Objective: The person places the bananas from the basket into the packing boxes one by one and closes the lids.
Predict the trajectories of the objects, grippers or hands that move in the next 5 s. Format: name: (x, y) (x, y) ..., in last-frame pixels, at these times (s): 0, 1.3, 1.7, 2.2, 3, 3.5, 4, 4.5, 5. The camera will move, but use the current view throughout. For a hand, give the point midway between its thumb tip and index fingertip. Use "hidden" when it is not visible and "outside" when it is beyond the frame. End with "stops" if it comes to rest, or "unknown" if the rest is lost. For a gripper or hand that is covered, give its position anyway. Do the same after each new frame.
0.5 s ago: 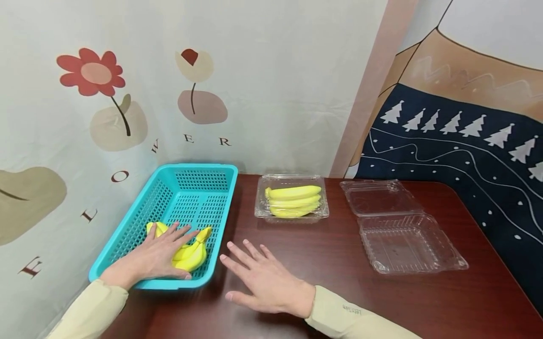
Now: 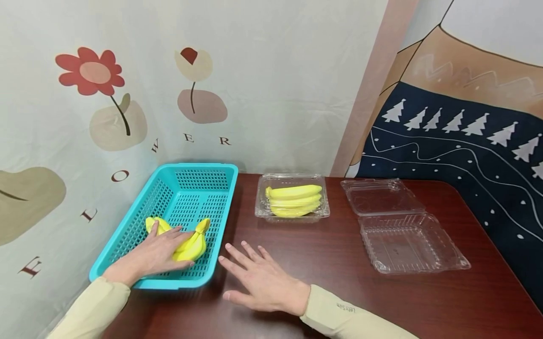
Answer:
bunch of yellow bananas: (180, 243) (181, 232) (189, 225) (217, 221) (271, 226) (292, 223) (308, 219) (316, 216) (336, 216)
left hand: (187, 249) (184, 237) (193, 231) (223, 227) (276, 232) (298, 230) (312, 227) (321, 225) (342, 226)
right hand: (213, 277) (217, 277) (237, 266) (283, 246) (356, 220) (399, 214) (418, 213) (419, 218) (423, 224)

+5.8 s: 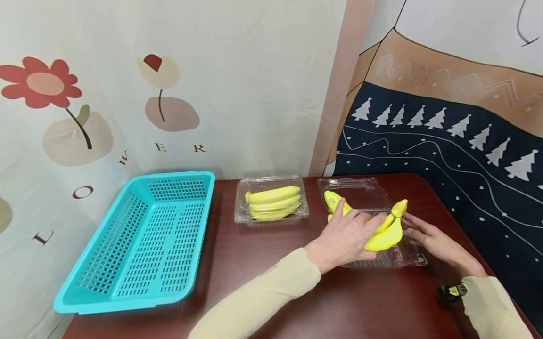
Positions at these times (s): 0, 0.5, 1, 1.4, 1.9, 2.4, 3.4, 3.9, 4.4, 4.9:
bunch of yellow bananas: (367, 227) (376, 232) (373, 234) (371, 235) (369, 237) stops
left hand: (374, 236) (385, 240) (385, 243) (392, 249) (390, 250) (390, 249) (333, 210) (324, 200) (320, 196) (319, 194)
right hand: (395, 221) (399, 223) (396, 222) (396, 222) (394, 222) (394, 222) (393, 207) unknown

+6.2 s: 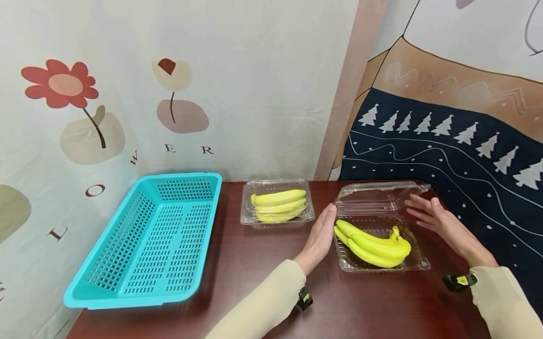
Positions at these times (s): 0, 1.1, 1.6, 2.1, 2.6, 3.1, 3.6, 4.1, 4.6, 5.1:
left hand: (326, 206) (327, 218) (329, 224) (326, 222) (329, 233) (329, 240) stops
right hand: (411, 199) (419, 219) unknown

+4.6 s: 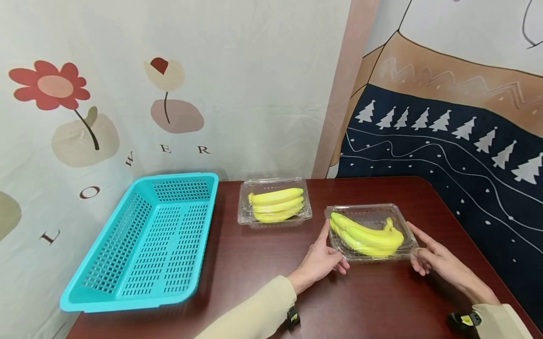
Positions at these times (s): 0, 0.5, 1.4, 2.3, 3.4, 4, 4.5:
left hand: (328, 238) (328, 238) (326, 236) (327, 238) (328, 238) (328, 233) (325, 227)
right hand: (402, 236) (404, 238) (404, 239) (404, 240) (403, 238) (403, 233) (409, 227)

